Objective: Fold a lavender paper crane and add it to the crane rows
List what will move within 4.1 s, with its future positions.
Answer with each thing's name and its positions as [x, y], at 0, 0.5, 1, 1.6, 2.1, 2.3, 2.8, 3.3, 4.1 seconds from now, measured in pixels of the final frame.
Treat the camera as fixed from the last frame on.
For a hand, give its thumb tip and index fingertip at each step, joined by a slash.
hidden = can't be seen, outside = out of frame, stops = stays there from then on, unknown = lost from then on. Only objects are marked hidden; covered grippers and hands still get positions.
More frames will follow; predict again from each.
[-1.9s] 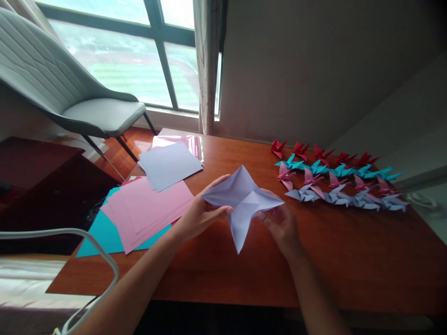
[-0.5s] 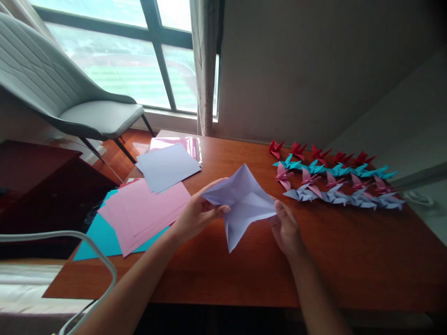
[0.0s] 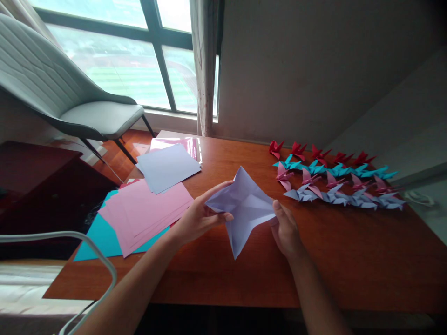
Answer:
left hand: [234, 217]/[233, 185] [233, 213]/[233, 195] [236, 217]/[235, 189] [237, 218]/[236, 192] [236, 220]/[239, 195] [236, 219]/[239, 194] [235, 216]/[235, 191] [232, 207]/[231, 184] [231, 204]/[231, 197]
right hand: [274, 202]/[259, 199] [271, 200]/[259, 192] [256, 202]/[259, 187] [248, 193]/[251, 185] [254, 185]/[255, 192] [255, 182]/[255, 192] [245, 200]/[256, 173] [259, 206]/[262, 180] [260, 209]/[265, 181]

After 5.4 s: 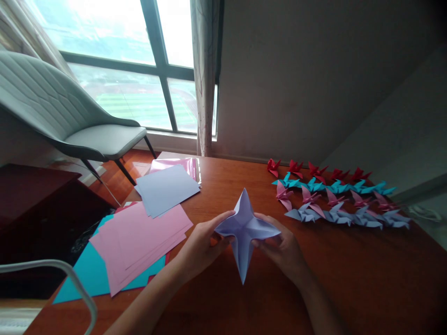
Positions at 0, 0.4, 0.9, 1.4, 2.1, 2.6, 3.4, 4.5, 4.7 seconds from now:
lavender origami paper: [244, 229] [245, 231] [243, 233] [243, 236] [244, 238] [244, 240] [250, 240] [248, 234] [246, 233]
left hand: [232, 238]/[235, 214] [233, 240]/[236, 219] [231, 235]/[237, 222] [235, 238]/[237, 228] [237, 240]/[238, 232] [240, 241]/[237, 236] [246, 258]/[244, 227] [245, 244]/[245, 219] [242, 239]/[245, 214]
right hand: [253, 240]/[253, 216] [250, 240]/[250, 219] [250, 240]/[249, 222] [249, 243]/[247, 224] [248, 246]/[249, 233] [247, 247]/[249, 243] [251, 237]/[253, 241] [253, 240]/[254, 243] [253, 243]/[254, 247]

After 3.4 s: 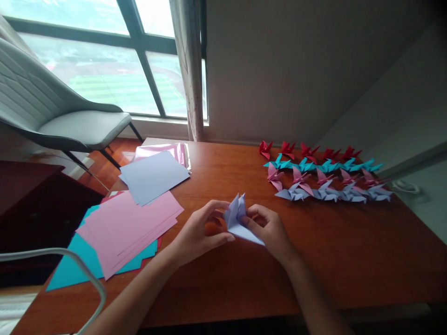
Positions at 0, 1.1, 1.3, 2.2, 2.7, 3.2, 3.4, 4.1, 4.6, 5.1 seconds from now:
lavender origami paper: [239, 221] [236, 216] [234, 215] [231, 219] [224, 224] [227, 223] [229, 223] stops
left hand: [234, 238]/[232, 210] [232, 226]/[234, 202] [230, 221]/[233, 197] [225, 226]/[233, 224] [219, 217]/[233, 214] [223, 218]/[234, 216] [225, 219]/[235, 218] [226, 219]/[233, 220] [221, 215]/[234, 220] [212, 218]/[228, 219]
right hand: [240, 219]/[243, 222] [242, 221]/[242, 224] [241, 224]/[243, 228] [238, 228]/[240, 235] [236, 203]/[233, 204] [236, 206]/[238, 211] [239, 207]/[238, 211] [241, 207]/[236, 209] [240, 204]/[235, 208] [243, 198]/[240, 202]

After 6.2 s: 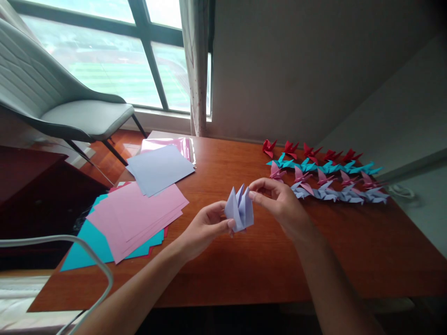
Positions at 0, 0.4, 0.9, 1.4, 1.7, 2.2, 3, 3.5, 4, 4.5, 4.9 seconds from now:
left hand: [238, 224]/[240, 217] [239, 225]/[240, 220] [239, 223]/[243, 214] [234, 219]/[244, 212] [234, 220]/[244, 213] [237, 221]/[244, 216] [237, 222]/[245, 216] [242, 227]/[247, 224] [243, 230]/[247, 228] [243, 231]/[247, 228] [241, 223]/[244, 218]
right hand: [248, 193]/[248, 193] [248, 193]/[249, 195] [249, 192]/[250, 197] [254, 195]/[252, 198] [255, 196]/[255, 201] [253, 195]/[254, 190] [253, 194]/[252, 193] [254, 193]/[251, 193] [254, 195]/[252, 196] [254, 194]/[251, 196] [247, 198]/[247, 196]

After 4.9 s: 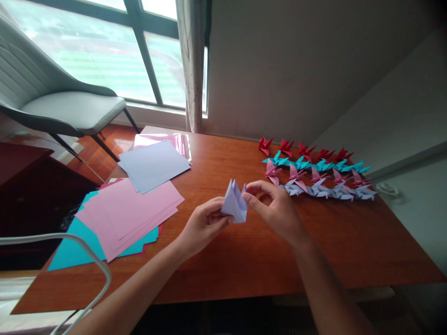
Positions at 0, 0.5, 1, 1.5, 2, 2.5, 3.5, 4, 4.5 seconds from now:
lavender origami paper: [235, 205] [234, 203] [233, 203] [233, 203] [235, 202] [242, 211] [234, 208] [231, 210] [233, 216]
left hand: [237, 219]/[240, 214] [236, 218]/[239, 213] [235, 218]/[238, 209] [233, 217]/[228, 186] [231, 215]/[231, 196] [229, 220]/[231, 199] [223, 210]/[228, 210] [221, 210]/[226, 210] [223, 216]/[232, 209]
right hand: [243, 194]/[243, 193] [241, 197]/[241, 197] [237, 201]/[236, 198] [239, 206]/[236, 205] [233, 214]/[234, 200] [241, 215]/[242, 200] [239, 214]/[237, 201] [238, 216]/[233, 203] [237, 214]/[231, 212]

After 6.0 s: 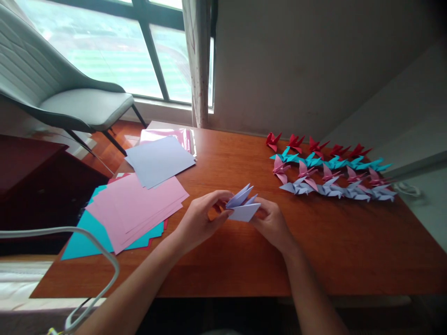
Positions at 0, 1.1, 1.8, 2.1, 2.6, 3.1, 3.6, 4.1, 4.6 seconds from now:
lavender origami paper: [242, 206] [240, 201] [240, 203] [240, 204] [239, 205] [239, 210] [241, 212] [235, 202] [234, 200]
left hand: [230, 211]/[235, 201] [240, 215]/[237, 208] [234, 209]/[231, 206] [232, 207]/[230, 207] [233, 208]/[229, 208] [241, 221]/[238, 223] [238, 224]/[240, 225] [237, 210]/[240, 208] [229, 201]/[238, 214]

